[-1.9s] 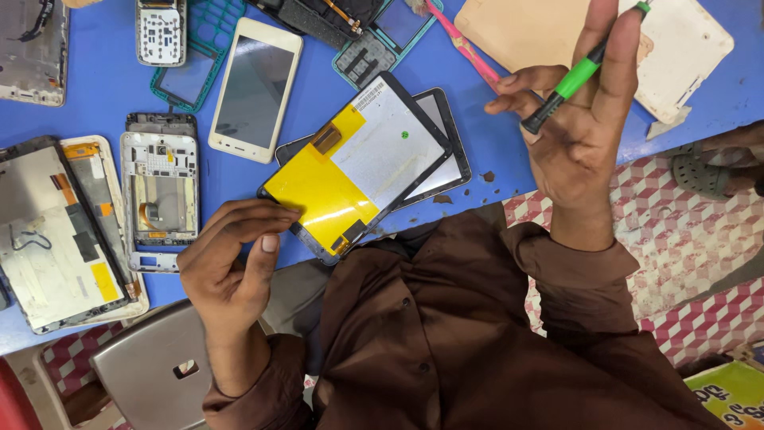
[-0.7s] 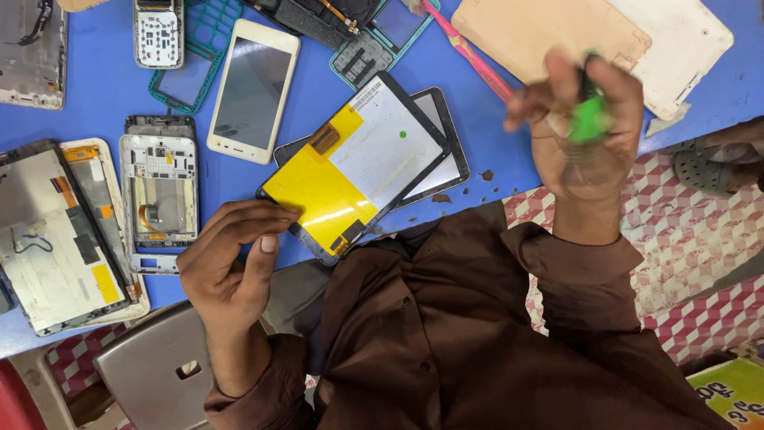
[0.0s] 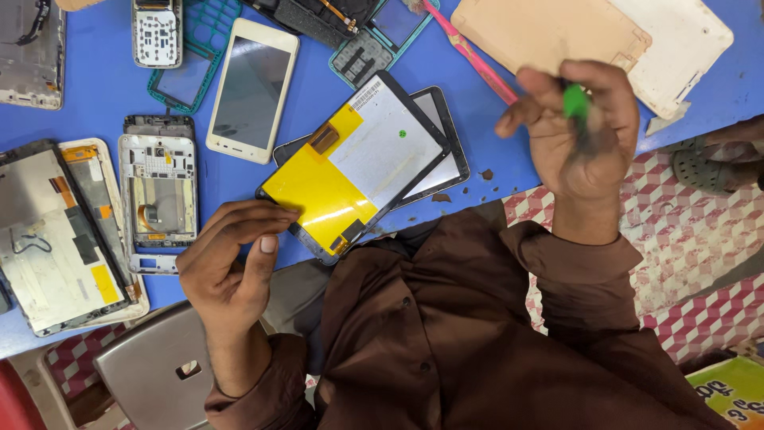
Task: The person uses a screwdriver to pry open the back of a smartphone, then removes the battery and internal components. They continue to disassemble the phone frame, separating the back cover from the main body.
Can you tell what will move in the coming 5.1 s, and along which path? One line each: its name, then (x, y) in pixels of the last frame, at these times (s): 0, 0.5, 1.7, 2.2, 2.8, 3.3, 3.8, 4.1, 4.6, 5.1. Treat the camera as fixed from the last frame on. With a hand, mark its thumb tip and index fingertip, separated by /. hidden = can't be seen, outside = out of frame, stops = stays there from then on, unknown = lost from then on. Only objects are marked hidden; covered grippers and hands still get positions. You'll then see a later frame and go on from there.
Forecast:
green and black screwdriver: (577, 105) (585, 93) hidden hidden hidden (615, 75) (596, 91) (567, 98) (574, 73) (626, 78)
left hand: (278, 227)/(281, 223) (274, 229)/(276, 225) (261, 257)/(264, 246) (263, 256)/(265, 243) (258, 249)/(261, 237) (261, 237)/(265, 231) (269, 232)/(272, 228) (274, 228)/(278, 222) stops
right hand: (590, 108)/(570, 72) (607, 105)/(560, 101) unknown

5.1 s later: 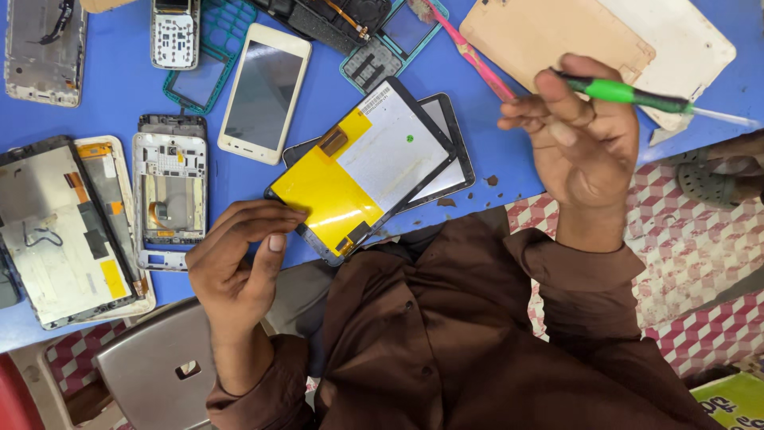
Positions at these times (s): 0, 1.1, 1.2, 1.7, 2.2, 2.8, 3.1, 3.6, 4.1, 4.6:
green and black screwdriver: (627, 94) (597, 100) (603, 116) (567, 103) (595, 87) (585, 105) (582, 110) (587, 134) (582, 137) (612, 135)
left hand: (285, 228)/(285, 224) (283, 227)/(286, 223) (283, 228)/(287, 222) (282, 229)/(285, 226) (284, 229)/(285, 225) (285, 228)/(286, 224) (285, 229)/(286, 223) (260, 260)/(266, 249) outside outside
right hand: (565, 127)/(571, 56) (696, 148)/(575, 102) (667, 115)/(569, 114) (605, 99)/(590, 51) (622, 96)/(568, 89) (617, 99)/(560, 138) (608, 101)/(554, 139) (607, 107)/(574, 128) (586, 115)/(574, 136) (615, 107)/(592, 130)

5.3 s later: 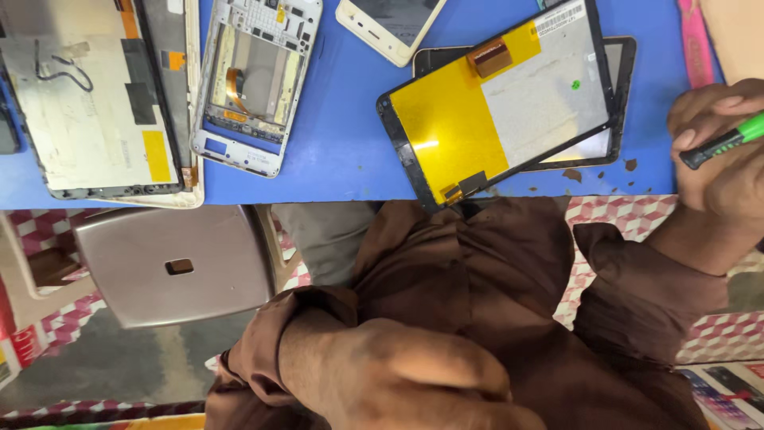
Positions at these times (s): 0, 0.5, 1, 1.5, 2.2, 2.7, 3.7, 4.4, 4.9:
green and black screwdriver: (746, 131) (732, 171) (743, 151) (730, 105) (744, 55) (612, 130) (580, 100) (646, 142) (638, 143)
white smartphone: (392, 17) (392, 17) (392, 17) (392, 17) (392, 17) outside (396, 104) (474, 122) (469, 103)
tablet display panel with yellow film: (495, 104) (495, 104) (495, 104) (495, 104) (495, 104) (495, 104) (499, 14) (527, 49) (527, 49)
black-bordered tablet frame: (593, 140) (593, 140) (593, 140) (593, 140) (593, 140) (593, 140) outside (634, 50) (634, 50)
left hand: (472, 397)/(492, 407) (490, 279)/(502, 298) (440, 156)/(420, 112) (450, 160)/(423, 74) (386, 79)/(343, 1) (396, 35)/outside (367, 156)/(342, 195) (424, 183)/(408, 185) (431, 132)/(405, 95)
right hand: outside/(722, 117) outside/(710, 162) outside/(746, 149) (728, 136)/(707, 61) (701, 55)/(711, 20) (510, 152)/(555, 109) (517, 121)/(547, 99) (514, 183)/(575, 107) unknown

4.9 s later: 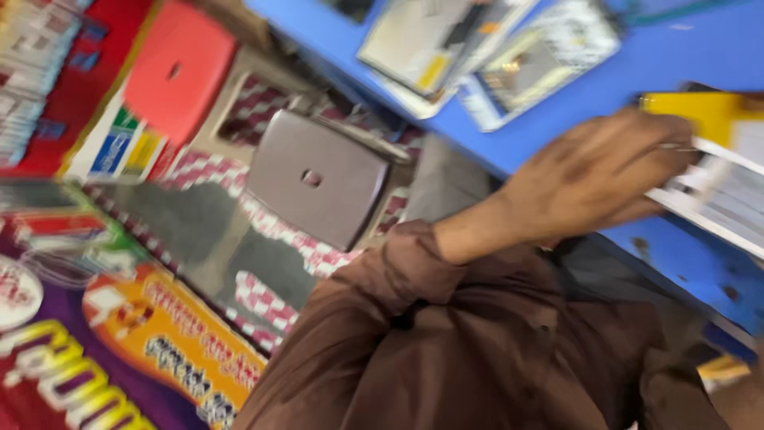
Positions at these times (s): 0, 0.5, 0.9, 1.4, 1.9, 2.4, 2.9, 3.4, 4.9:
white smartphone: (722, 193) (726, 154) (730, 114) (726, 145) (718, 139) (712, 144) (723, 154) (741, 169) (735, 165)
left hand: (664, 197)/(682, 155) (711, 192)/(716, 120) (655, 153)/(674, 47) (674, 142)/(696, 72) (663, 128)/(685, 72) (658, 113)/(698, 101) (675, 151)/(709, 105) (692, 192)/(715, 103) (701, 181)/(724, 91)

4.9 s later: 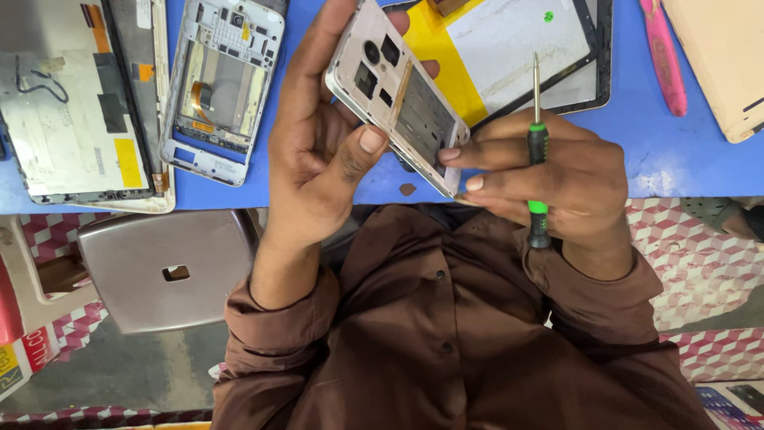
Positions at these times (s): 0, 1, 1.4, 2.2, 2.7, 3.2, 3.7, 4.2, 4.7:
green and black screwdriver: (538, 161) (554, 131) (551, 132) (549, 125) (556, 139) (580, 123) (554, 130) (545, 136) (576, 147)
white smartphone: (398, 98) (422, 102) (428, 112) (435, 120) (439, 131) (428, 105) (425, 108) (430, 134) (420, 120)
left hand: (388, 129)/(339, 16) (413, 154)/(371, 54) (413, 170)/(378, 71) (429, 179)/(397, 103) (430, 186)/(401, 99) (417, 159)/(368, 55) (410, 166)/(360, 69) (431, 199)/(362, 75) (416, 188)/(372, 113)
right hand: (461, 206)/(475, 179) (455, 186)/(486, 141) (450, 188)/(483, 128) (456, 188)/(487, 129) (472, 161)/(489, 134) (494, 148)/(520, 118) (459, 208)/(487, 129) (451, 177)/(483, 144) (478, 164)/(504, 133)

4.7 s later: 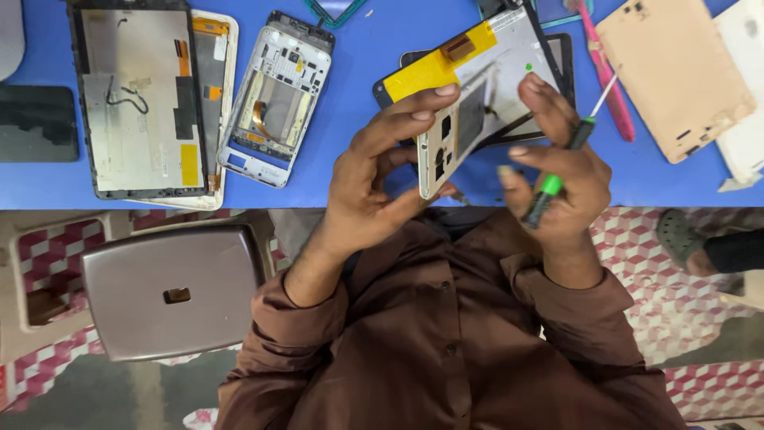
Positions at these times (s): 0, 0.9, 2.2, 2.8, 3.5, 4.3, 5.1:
green and black screwdriver: (569, 155) (510, 162) (503, 164) (500, 142) (488, 131) (506, 122) (510, 122)
white smartphone: (456, 129) (433, 85) (448, 136) (388, 95) (387, 98) (405, 104) (410, 105)
left hand: (445, 187)/(426, 119) (433, 184)/(408, 97) (440, 184)/(432, 106) (388, 142)/(353, 48) (410, 155)/(349, 36) (427, 177)/(382, 54) (423, 177)/(397, 65)
right hand: (494, 169)/(514, 146) (435, 185)/(461, 171) (426, 218)/(461, 194) (426, 176)/(450, 140) (431, 182)/(441, 140) (439, 180)/(453, 132) (455, 169)/(467, 118)

